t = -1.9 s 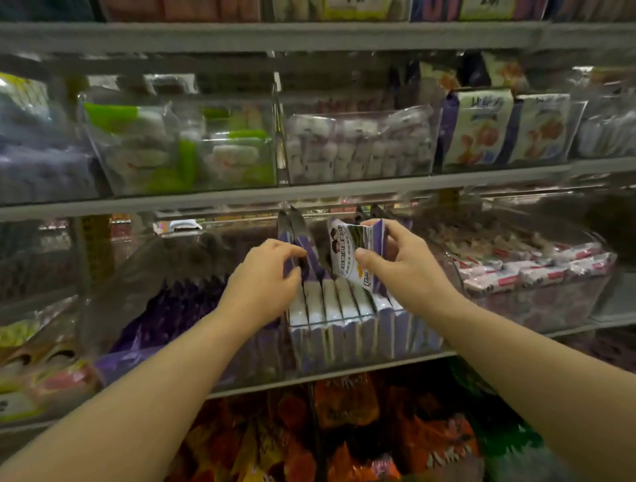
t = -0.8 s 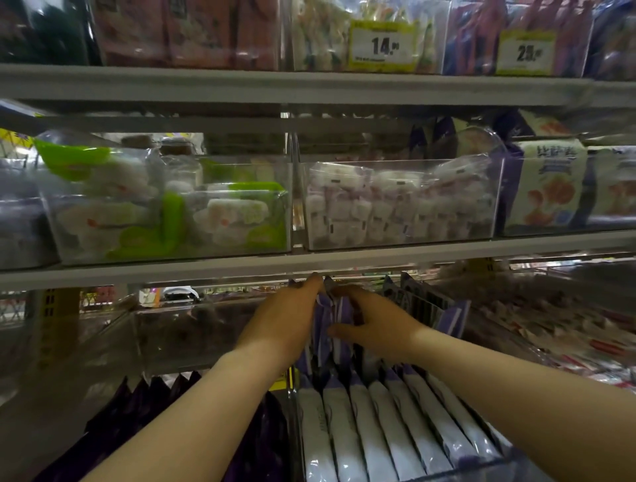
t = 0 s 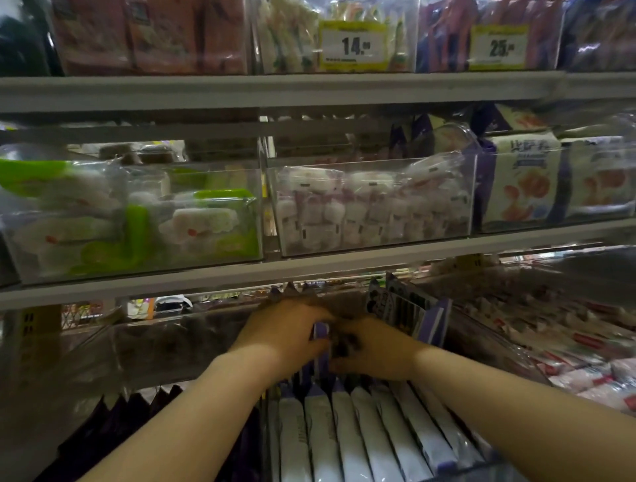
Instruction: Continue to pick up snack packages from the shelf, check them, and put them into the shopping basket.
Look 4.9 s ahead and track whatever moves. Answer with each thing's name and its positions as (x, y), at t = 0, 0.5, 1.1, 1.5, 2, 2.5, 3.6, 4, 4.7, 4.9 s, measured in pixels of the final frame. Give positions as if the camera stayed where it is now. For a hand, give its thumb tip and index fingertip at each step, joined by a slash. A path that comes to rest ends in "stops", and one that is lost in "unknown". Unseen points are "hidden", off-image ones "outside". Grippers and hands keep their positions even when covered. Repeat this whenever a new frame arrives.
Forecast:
white and purple seaweed roll packet: (402, 310) (385, 318) (437, 327) hidden hidden hidden hidden hidden hidden hidden
left hand: (331, 337)/(345, 311) (327, 333)/(339, 314) (325, 348)/(329, 307) outside unknown
right hand: (324, 360)/(313, 342) (392, 330)/(375, 285) (430, 310)/(410, 281) outside unknown

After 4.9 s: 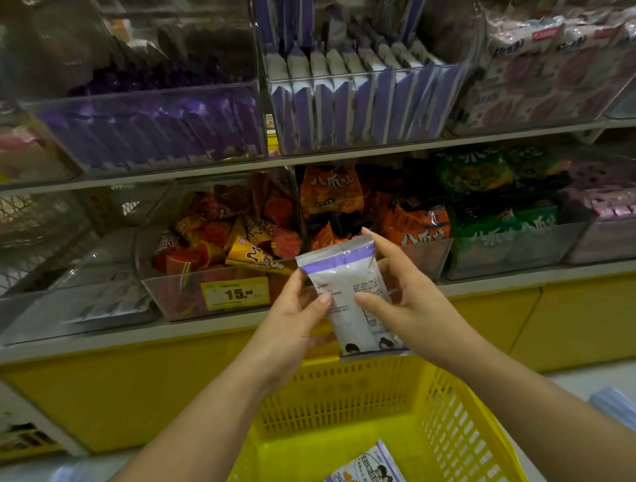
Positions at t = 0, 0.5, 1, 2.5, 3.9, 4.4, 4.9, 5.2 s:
white and purple seaweed roll packet: (353, 298) (323, 266) (328, 277) (340, 299) outside outside (326, 13) (326, 24)
left hand: (332, 290)/(331, 259) (296, 274)/(299, 249) (316, 270)/(303, 256) (314, 281)/(333, 279) outside (323, 19)/(329, 5) (312, 7)/outside (302, 16)/(322, 12)
right hand: (352, 292)/(360, 223) (372, 287)/(365, 264) (381, 277)/(369, 269) (338, 311)/(328, 263) outside outside (309, 13)/outside (319, 28)/(310, 11)

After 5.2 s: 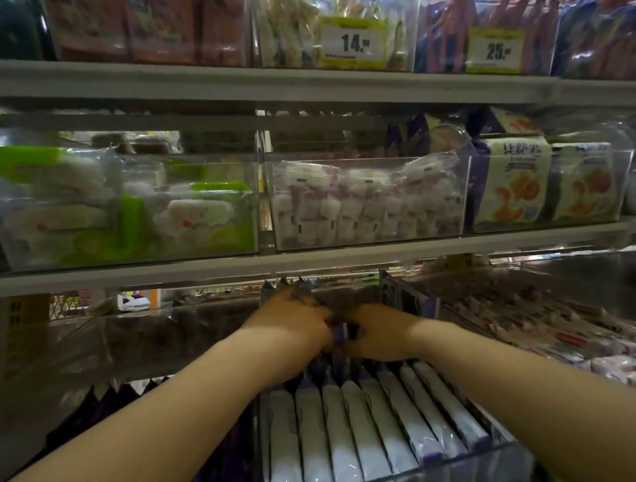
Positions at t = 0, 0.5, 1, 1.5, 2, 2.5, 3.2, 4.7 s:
white and purple seaweed roll packet: (338, 340) (312, 344) (313, 341) hidden hidden hidden hidden hidden
white and purple seaweed roll packet: (412, 298) (412, 298) (395, 302) (389, 305) (447, 443) outside outside outside
left hand: (312, 339)/(332, 327) (312, 322)/(328, 302) (312, 323)/(328, 304) (323, 334)/(340, 305) outside unknown
right hand: (331, 347)/(319, 324) (343, 358)/(340, 356) (401, 319)/(390, 280) (419, 304)/(394, 277) outside outside outside outside

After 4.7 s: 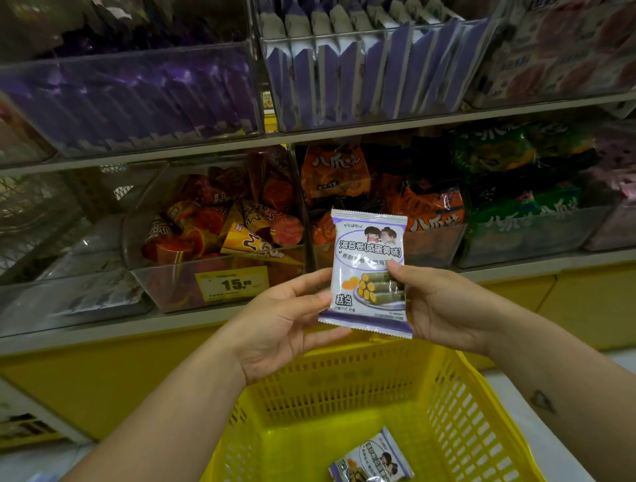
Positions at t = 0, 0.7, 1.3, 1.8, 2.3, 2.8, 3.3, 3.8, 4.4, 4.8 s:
white and purple seaweed roll packet: (369, 273) (359, 284) (343, 269) (329, 259) (348, 290) (352, 284) (350, 289) (357, 272) (351, 183) outside
left hand: (336, 300)/(345, 271) (350, 297)/(359, 264) (321, 272)/(325, 244) (297, 256)/(304, 241) (319, 269)/(331, 251) (357, 314)/(339, 248) (341, 298)/(334, 252) (345, 281)/(331, 232) (349, 174)/(324, 135) (413, 18)/outside
right hand: (384, 264)/(357, 273) (365, 282)/(361, 255) (361, 295)/(355, 231) (387, 264)/(386, 267) (364, 278)/(335, 265) (363, 272)/(345, 250) (359, 280)/(341, 254) (378, 261)/(354, 244) (347, 247)/(347, 141) (439, 13)/outside

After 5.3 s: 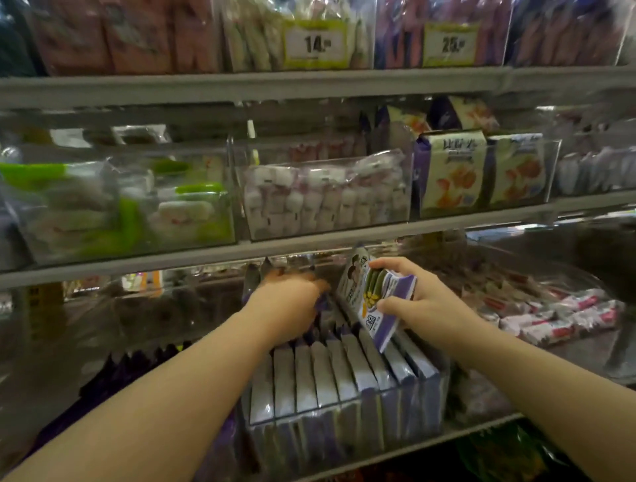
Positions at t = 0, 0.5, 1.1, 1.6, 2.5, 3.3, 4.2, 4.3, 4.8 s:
white and purple seaweed roll packet: (375, 296) (333, 302) (302, 287) (303, 297) (300, 302) (302, 309) hidden hidden hidden
white and purple seaweed roll packet: hidden hidden hidden hidden (332, 307) (383, 306) outside outside outside
left hand: (318, 301)/(329, 287) (293, 296)/(299, 285) (289, 285)/(301, 281) (305, 292)/(313, 269) (303, 287)/(309, 274) (303, 310)/(309, 279) outside outside outside
right hand: (377, 303)/(364, 266) (335, 305)/(322, 276) (297, 303)/(297, 270) (336, 291)/(313, 280) (322, 318)/(332, 306) (410, 300)/(398, 316) outside outside outside

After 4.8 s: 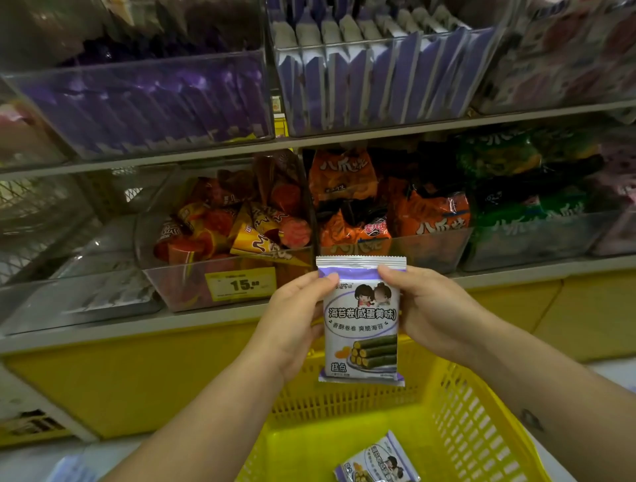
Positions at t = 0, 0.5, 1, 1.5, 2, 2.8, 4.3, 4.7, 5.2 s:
white and purple seaweed roll packet: (362, 320) (359, 312) (357, 285) (367, 272) (375, 255) (389, 254) (383, 283) (377, 282) (382, 303)
left hand: (339, 277)/(354, 277) (322, 259)/(342, 264) (340, 291)/(351, 274) (353, 325)/(354, 265) (344, 288)/(345, 258) (337, 264)/(349, 256) (344, 291)/(337, 270) (322, 286)/(316, 262) (362, 323)/(366, 267)
right hand: (373, 270)/(352, 276) (391, 246)/(353, 264) (379, 276)/(348, 287) (388, 265)/(361, 273) (400, 247)/(383, 241) (424, 240)/(416, 234) (421, 268)/(397, 266) (398, 286)/(383, 262) (388, 272)/(374, 281)

